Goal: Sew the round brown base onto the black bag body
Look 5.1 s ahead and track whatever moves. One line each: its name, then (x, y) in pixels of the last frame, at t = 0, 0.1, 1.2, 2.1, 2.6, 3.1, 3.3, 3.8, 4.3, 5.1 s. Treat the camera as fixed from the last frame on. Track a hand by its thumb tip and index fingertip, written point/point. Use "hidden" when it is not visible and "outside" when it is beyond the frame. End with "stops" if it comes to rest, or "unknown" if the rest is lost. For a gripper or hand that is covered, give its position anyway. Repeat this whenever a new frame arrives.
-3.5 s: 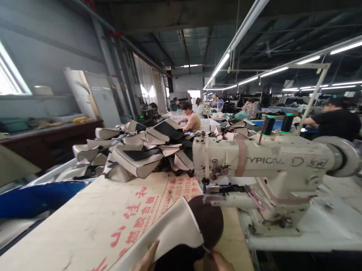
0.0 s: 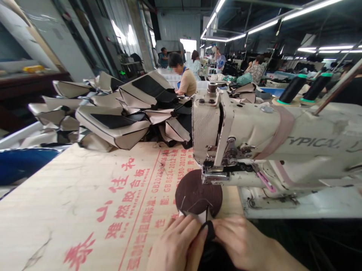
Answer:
beige and black bag body: (204, 245) (205, 248) (202, 264) (207, 261) (201, 265) (198, 269) (197, 257) (178, 204) (166, 196) (152, 196)
left hand: (204, 232)/(204, 241) (203, 224)/(199, 243) (176, 248)/(200, 223) (188, 223)/(195, 216) (178, 245)/(182, 219) (184, 246)/(194, 227) (179, 225)/(186, 222) (194, 166)/(190, 172) (192, 156)/(193, 158) (199, 171)/(193, 170)
right hand: (220, 237)/(210, 241) (218, 237)/(211, 243) (214, 233)/(204, 232) (205, 221)/(197, 223) (206, 223)/(202, 228) (209, 226)/(206, 232) (207, 222)/(204, 229) (200, 186)/(195, 191) (201, 177)/(196, 183) (200, 178)/(196, 179)

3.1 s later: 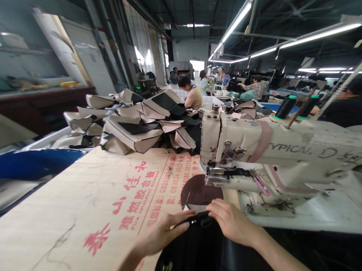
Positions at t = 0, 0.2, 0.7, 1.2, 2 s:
beige and black bag body: (201, 245) (200, 236) (186, 196) (177, 187) (167, 186)
left hand: (190, 225)/(198, 215) (187, 210)/(192, 211) (200, 167)/(196, 172) (199, 157)/(199, 159) (204, 171)/(199, 170)
right hand: (211, 214)/(208, 218) (209, 209)/(207, 214) (204, 183)/(200, 187) (205, 175)/(201, 181) (204, 176)/(201, 178)

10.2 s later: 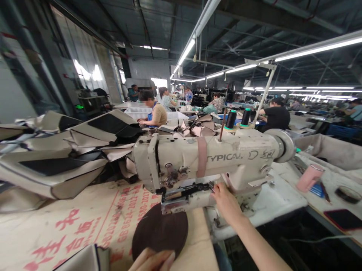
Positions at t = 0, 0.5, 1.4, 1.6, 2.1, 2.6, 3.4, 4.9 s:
pink thread snips: (215, 188) (207, 253) (197, 242) (192, 250) (193, 246) (214, 186) (216, 200) (216, 200)
right hand: (217, 192)/(215, 189) (208, 258)/(204, 262) (193, 254)/(191, 251) (185, 258)/(188, 263) (179, 251)/(181, 252) (215, 183)/(216, 179) (175, 205)/(177, 203) (174, 206)/(177, 205)

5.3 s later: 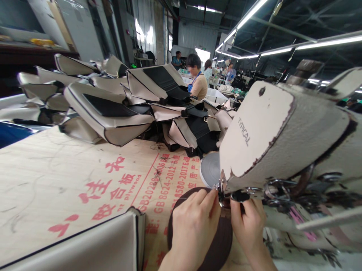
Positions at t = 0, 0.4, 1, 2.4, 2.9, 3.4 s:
right hand: (235, 201)/(233, 197) (235, 202)/(232, 199) (228, 203)/(228, 194) (249, 270)/(243, 267) (242, 203)/(237, 208) (236, 203)/(232, 205)

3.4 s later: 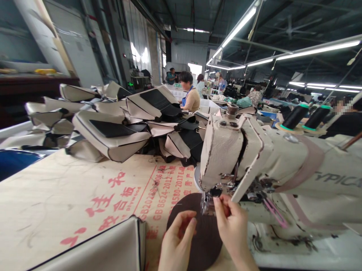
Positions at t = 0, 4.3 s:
left hand: (197, 218)/(196, 215) (194, 217)/(192, 223)
right hand: (218, 202)/(216, 204) (210, 205)/(203, 192)

